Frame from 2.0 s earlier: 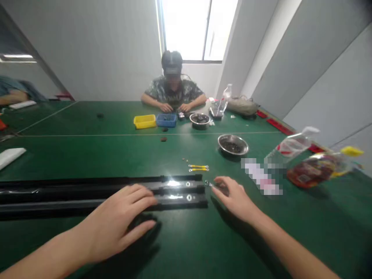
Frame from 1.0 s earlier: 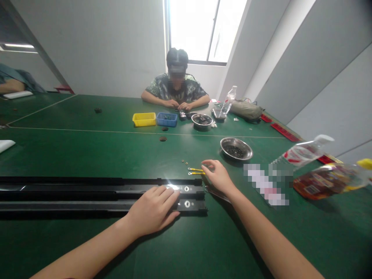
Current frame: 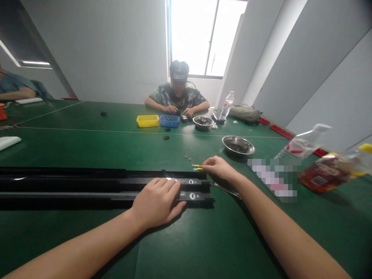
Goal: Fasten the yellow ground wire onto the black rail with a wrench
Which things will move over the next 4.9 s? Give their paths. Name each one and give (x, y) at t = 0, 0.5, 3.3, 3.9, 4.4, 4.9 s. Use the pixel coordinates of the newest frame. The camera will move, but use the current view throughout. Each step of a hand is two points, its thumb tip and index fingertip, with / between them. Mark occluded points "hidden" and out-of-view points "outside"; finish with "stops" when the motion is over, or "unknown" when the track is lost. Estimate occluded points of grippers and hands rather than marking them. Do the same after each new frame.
left hand: (183, 203)/(182, 185) (184, 203)/(188, 190) (156, 195)/(157, 189) unknown
right hand: (201, 168)/(204, 168) (203, 167)/(204, 168) (205, 171)/(205, 173) (204, 171)/(205, 173) (205, 172)/(206, 173) (207, 177)/(205, 180)

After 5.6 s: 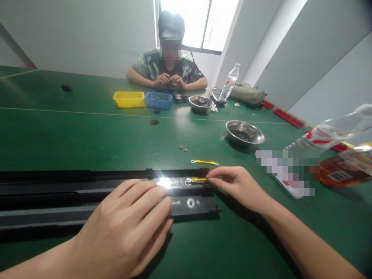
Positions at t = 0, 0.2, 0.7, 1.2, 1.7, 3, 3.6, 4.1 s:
left hand: (164, 220)/(176, 207) (212, 237)/(216, 231) (249, 230)/(249, 232) (194, 220)/(196, 218) (184, 179)/(186, 182) (191, 212)/(196, 203) (195, 215)/(189, 186) (194, 214)/(188, 187)
right hand: (209, 179)/(206, 181) (208, 179)/(206, 181) (208, 180)/(207, 182) (208, 181)/(205, 182) (210, 183)/(203, 185) (215, 183)/(212, 185) stops

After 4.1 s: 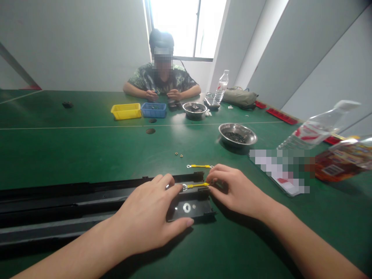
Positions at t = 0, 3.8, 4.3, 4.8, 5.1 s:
right hand: (211, 187)/(208, 187) (225, 160)/(208, 171) (223, 160)/(209, 170) (204, 161)/(201, 165) (184, 158)/(184, 156)

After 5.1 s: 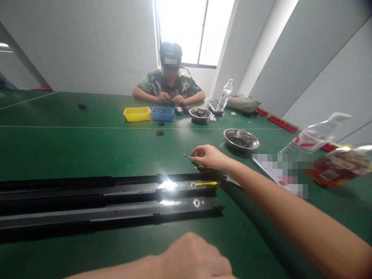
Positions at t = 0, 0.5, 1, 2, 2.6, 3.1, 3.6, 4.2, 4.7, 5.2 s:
small brass nut: (189, 157) (189, 156) (189, 156) (189, 168) (190, 180) (189, 180) (189, 179) (192, 180) (196, 179) (197, 179)
right hand: (193, 158)/(193, 156) (191, 158)/(191, 160) (190, 157)/(191, 157) (194, 169)/(192, 170) (196, 183)/(195, 184) (196, 182)/(195, 185) (196, 182)/(195, 185) (215, 169)/(215, 173) (216, 179)/(214, 181) (217, 179)/(217, 183)

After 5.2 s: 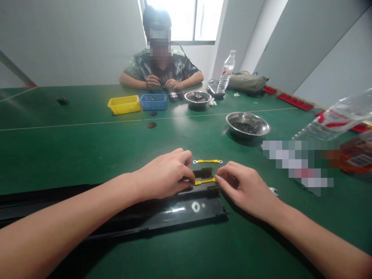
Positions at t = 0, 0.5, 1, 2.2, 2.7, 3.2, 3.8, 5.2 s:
left hand: (192, 184)/(194, 185) (193, 185)/(194, 184) (193, 186)/(196, 182) (191, 184)/(195, 185) (191, 184)/(195, 183) (191, 185)/(195, 184) (190, 183)/(195, 185) (179, 170)/(180, 168)
right hand: (218, 178)/(219, 182) (218, 178)/(220, 183) (218, 178)/(221, 184) (217, 178)/(220, 183) (216, 178)/(219, 183) (217, 178)/(220, 184) (216, 177)/(219, 183) (237, 159)/(235, 165)

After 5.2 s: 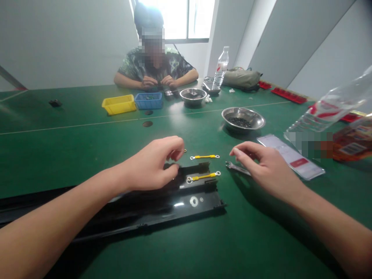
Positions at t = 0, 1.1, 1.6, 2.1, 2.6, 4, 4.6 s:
silver wrench: (244, 171) (222, 168) (209, 168) stops
left hand: (175, 166)/(176, 163) outside (239, 278)/outside (237, 276)/(225, 278) outside/(227, 278) outside/(227, 276) (238, 277)/(232, 276)
right hand: (233, 152)/(231, 159) (218, 167)/(225, 173) (209, 162)/(219, 170) (204, 165)/(217, 172) (205, 167)/(216, 173) (204, 165)/(215, 173) (204, 164)/(214, 170)

